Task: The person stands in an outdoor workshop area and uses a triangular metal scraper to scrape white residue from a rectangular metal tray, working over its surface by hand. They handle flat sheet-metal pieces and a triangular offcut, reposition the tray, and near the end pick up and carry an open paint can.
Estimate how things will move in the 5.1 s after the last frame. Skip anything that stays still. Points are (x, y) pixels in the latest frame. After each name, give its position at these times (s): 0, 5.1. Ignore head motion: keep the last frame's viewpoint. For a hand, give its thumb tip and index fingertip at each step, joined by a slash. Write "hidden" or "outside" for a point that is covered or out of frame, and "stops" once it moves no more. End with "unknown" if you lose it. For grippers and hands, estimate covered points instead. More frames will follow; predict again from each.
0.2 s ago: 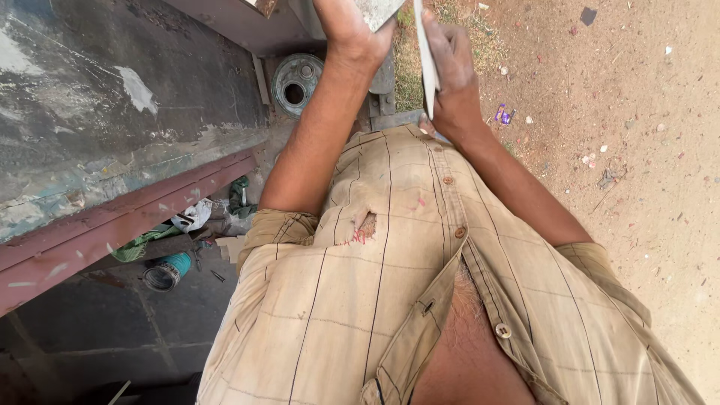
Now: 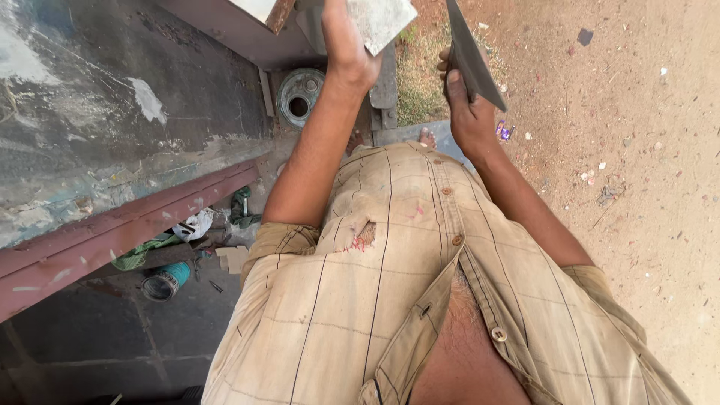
wide triangular metal scraper: (469, 56) (429, 64)
right hand: (448, 69)/(446, 48) (430, 62)/(425, 39)

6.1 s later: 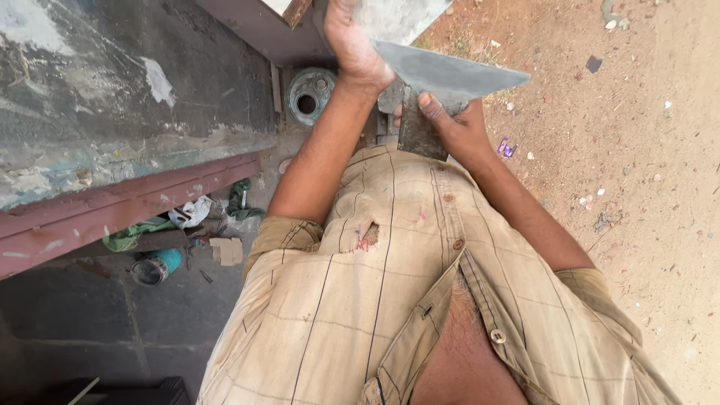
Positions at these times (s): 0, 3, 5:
wide triangular metal scraper: (436, 90) (484, 63) (459, 66)
right hand: (433, 85)/(422, 76) (466, 60)/(466, 43) (450, 77)/(462, 75)

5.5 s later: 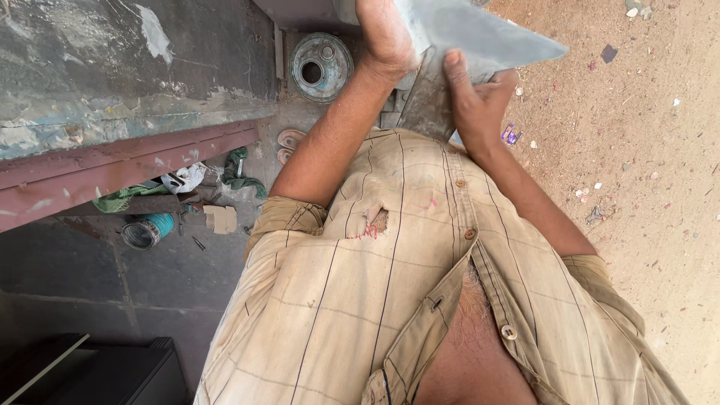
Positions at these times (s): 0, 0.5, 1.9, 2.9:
wide triangular metal scraper: (456, 51) (476, 39) (388, 80) (341, 181)
small rectangular metal plate: (409, 25) (385, 14) hidden (408, 138)
left hand: outside outside (391, 66)/(383, 38) (313, 185)/(322, 161)
right hand: (456, 49)/(459, 57) (479, 45)/(474, 41) (410, 74)/(415, 80) (411, 133)/(409, 112)

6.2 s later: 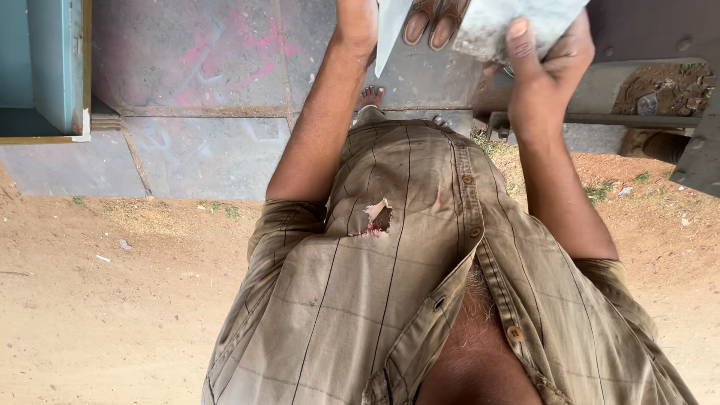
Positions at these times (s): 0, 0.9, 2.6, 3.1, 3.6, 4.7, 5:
wide triangular metal scraper: (389, 25) (422, 78) hidden (404, 2) (397, 4) outside outside
small rectangular metal plate: (512, 25) (469, 46) (493, 32) hidden hidden (496, 9) (448, 81)
left hand: outside (446, 16)/(479, 56) unknown
right hand: (506, 50)/(512, 31) (475, 52)/(478, 41) (481, 45)/(483, 30) unknown

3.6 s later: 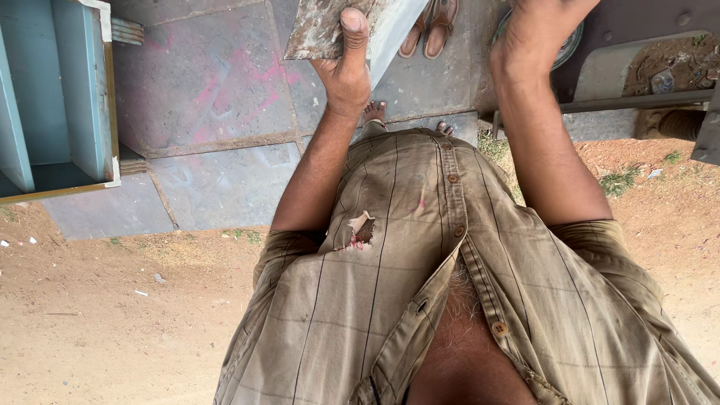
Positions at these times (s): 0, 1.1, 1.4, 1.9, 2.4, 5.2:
wide triangular metal scraper: (366, 28) (338, 26) (332, 14) (445, 56) (564, 84) (499, 26)
small rectangular metal plate: hidden (458, 17) (425, 91) (494, 93) (556, 130) hidden
left hand: (355, 25)/(353, 8) outside outside outside/(456, 37) (561, 81)/(567, 75) (501, 21)/(507, 7)
right hand: outside (448, 32)/(440, 32) (434, 101)/(433, 98) (481, 115)/(486, 99) (561, 141)/(559, 126) (668, 122)/(641, 146)

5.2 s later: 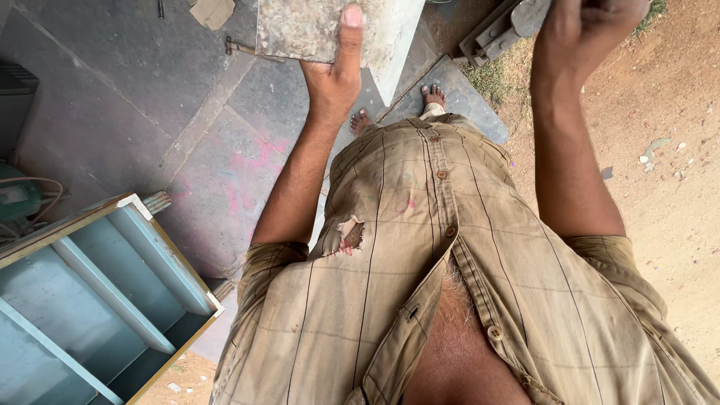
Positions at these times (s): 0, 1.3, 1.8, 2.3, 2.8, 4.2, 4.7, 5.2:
wide triangular metal scraper: (358, 28) (359, 31) (344, 36) (379, 46) (407, 4) (443, 37) outside outside
small rectangular metal plate: hidden hidden (468, 19) (413, 86) (461, 9) (529, 45) (628, 33) hidden
left hand: (354, 26)/(353, 8) (347, 25)/(344, 8) (312, 23)/(321, 15) (317, 14)/(330, 36) (417, 115)/(420, 49) (453, 53)/(453, 37) outside outside

